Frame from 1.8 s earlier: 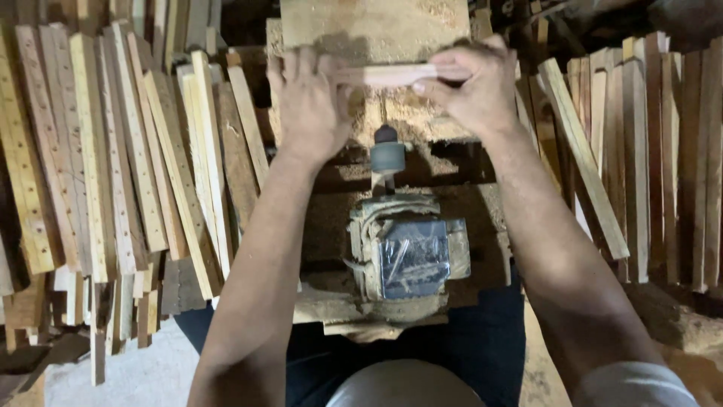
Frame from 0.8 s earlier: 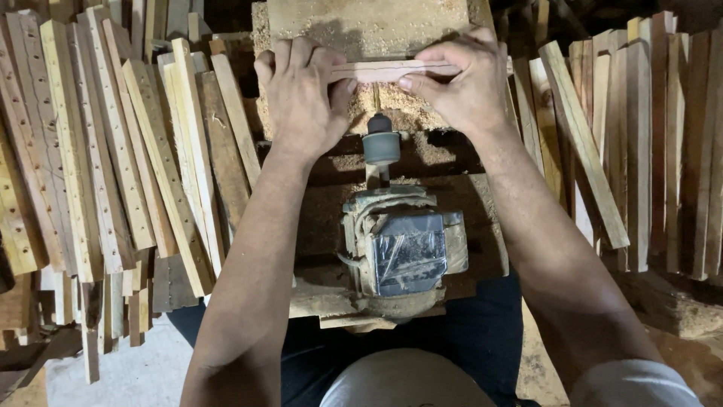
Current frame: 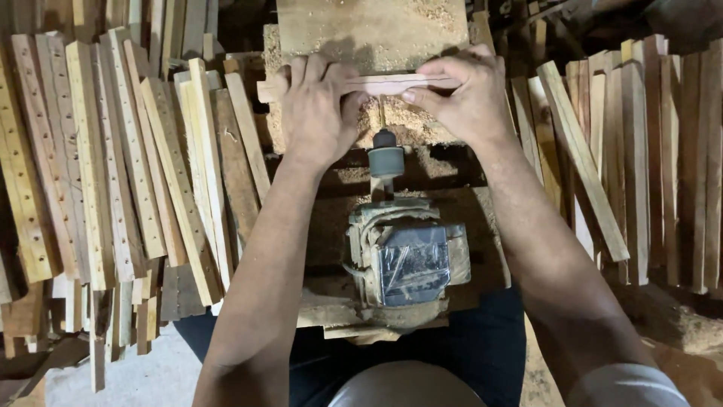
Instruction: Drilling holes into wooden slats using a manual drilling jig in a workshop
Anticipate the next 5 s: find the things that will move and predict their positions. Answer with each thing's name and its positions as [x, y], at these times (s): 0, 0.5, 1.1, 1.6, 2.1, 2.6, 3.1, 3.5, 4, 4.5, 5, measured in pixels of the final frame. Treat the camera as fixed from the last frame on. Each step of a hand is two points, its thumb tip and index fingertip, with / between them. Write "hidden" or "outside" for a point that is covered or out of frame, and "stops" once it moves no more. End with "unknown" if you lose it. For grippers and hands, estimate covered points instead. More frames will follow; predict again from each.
pinkish wooden slat with a yellow end: [380, 85] [377, 90] [362, 85] [359, 90] [351, 88] [340, 87] [339, 92] [319, 83] [315, 91] [315, 93] [294, 90]
right hand: [410, 98]/[421, 68] [409, 100]/[424, 74] [405, 97]/[415, 68] [402, 98]/[415, 71] [405, 97]/[416, 63] [406, 97]/[416, 71] [407, 99]/[416, 74] [403, 92]/[407, 64] [399, 94]/[402, 72] [400, 100]/[406, 76] [398, 97]/[401, 69]

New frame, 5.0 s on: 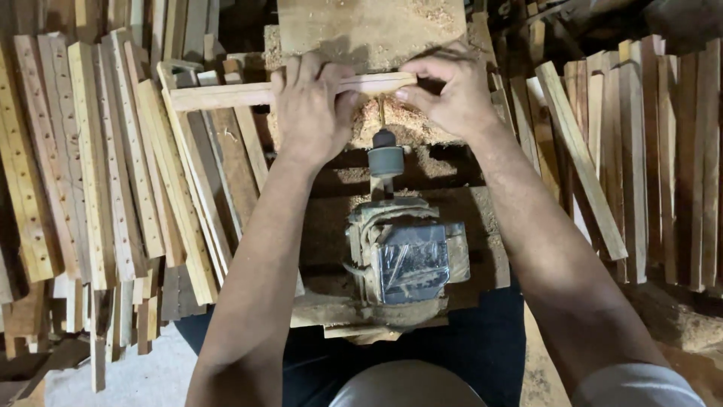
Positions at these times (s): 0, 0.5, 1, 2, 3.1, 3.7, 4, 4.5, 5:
pinkish wooden slat with a yellow end: [295, 90] [291, 94] [280, 89] [273, 101] [257, 102] [257, 102] [273, 105] [277, 104] [266, 101]
left hand: [355, 96]/[343, 77] [352, 98]/[342, 80] [350, 97]/[329, 71] [354, 103]/[347, 86] [358, 20]/outside outside [358, 116]/[350, 86] [359, 108]/[354, 93] [365, 95]/[354, 60]
right hand: [398, 97]/[401, 69] [397, 96]/[401, 70] [399, 94]/[397, 62] [394, 100]/[395, 76] outside unknown

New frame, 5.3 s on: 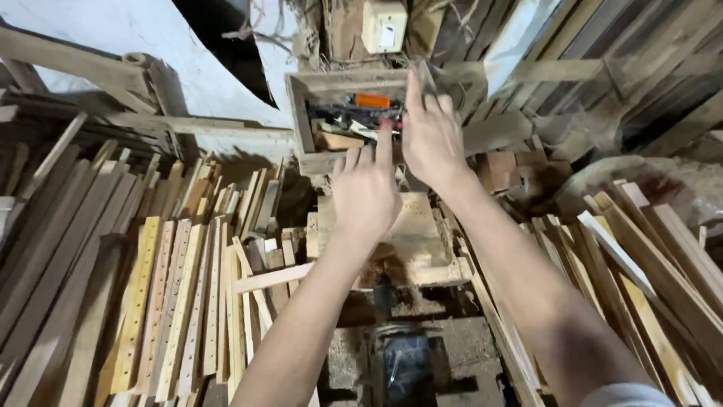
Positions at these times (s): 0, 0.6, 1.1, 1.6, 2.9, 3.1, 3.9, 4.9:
pinkish wooden slat with a yellow end: [316, 270] [316, 270] [389, 267] [390, 239] [402, 243] [409, 246] [425, 243] [420, 244]
left hand: [389, 171]/[384, 128] [394, 162]/[394, 116] [367, 267]/[358, 252] [358, 249]/[351, 242] [339, 253]/[327, 237] [353, 256]/[349, 241] [362, 255]/[359, 250] [363, 252]/[368, 246]
right hand: [407, 121]/[410, 73] [395, 115]/[392, 76] [408, 258]/[403, 254] [410, 239]/[406, 245] [395, 248]/[386, 235] [401, 253]/[395, 239] [401, 249]/[402, 242] [400, 253]/[404, 238]

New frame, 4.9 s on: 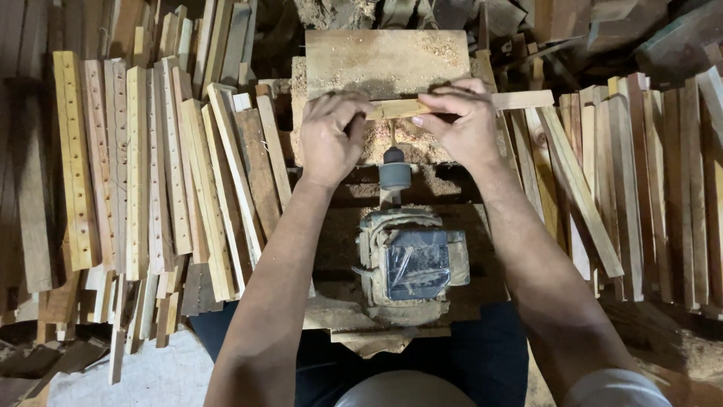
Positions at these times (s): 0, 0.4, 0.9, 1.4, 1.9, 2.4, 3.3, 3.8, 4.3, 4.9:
pinkish wooden slat with a yellow end: [450, 105] [437, 98] [434, 32] [451, 106] [474, 106] [476, 107] [460, 108] [460, 110] [444, 108] [442, 112]
left hand: [367, 114]/[373, 106] [361, 109]/[366, 104] [327, 104]/[321, 86] [366, 119]/[364, 109] [381, 115]/[380, 106] [373, 120]/[380, 107] [380, 119]/[373, 106] [379, 122]/[373, 110] [378, 121]/[367, 110] [371, 123]/[369, 108]
right hand: [417, 118]/[424, 96] [463, 82]/[448, 115] [466, 75]/[473, 58] [415, 120]/[422, 98] [416, 116]/[434, 101] [416, 118]/[433, 104] [415, 118]/[433, 102] [413, 120]/[431, 104] [414, 118]/[430, 99] [408, 120]/[428, 106]

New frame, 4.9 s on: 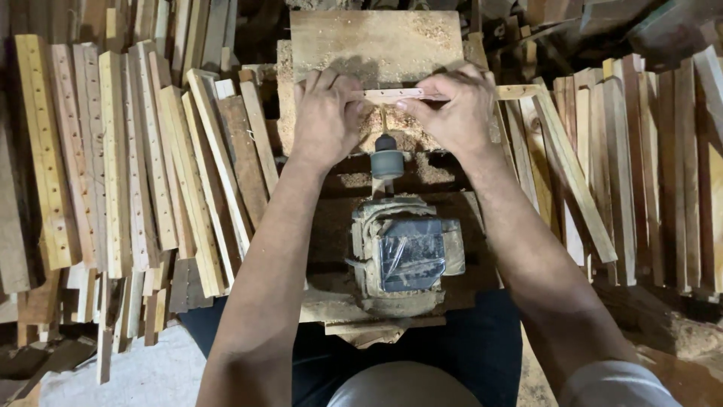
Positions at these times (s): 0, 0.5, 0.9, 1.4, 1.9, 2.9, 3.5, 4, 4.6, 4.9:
pinkish wooden slat with a yellow end: [434, 94] [434, 96] [418, 90] [418, 93] [416, 98] [398, 94] [384, 88] [380, 94] [374, 91] [361, 92]

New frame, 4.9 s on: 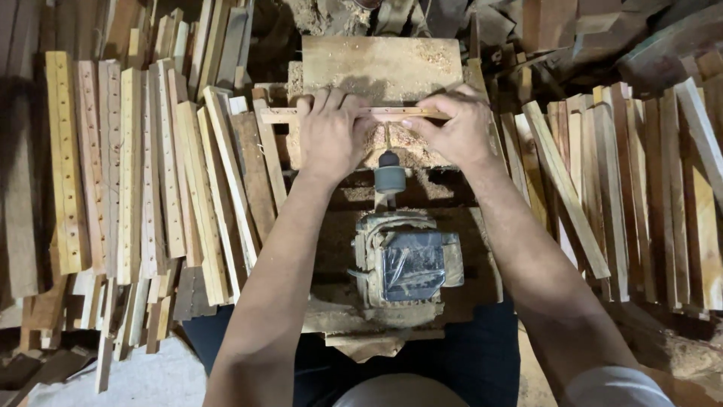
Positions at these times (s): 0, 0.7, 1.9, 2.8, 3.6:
pinkish wooden slat with a yellow end: [366, 114] [364, 119] [343, 119] [327, 117] [314, 114]

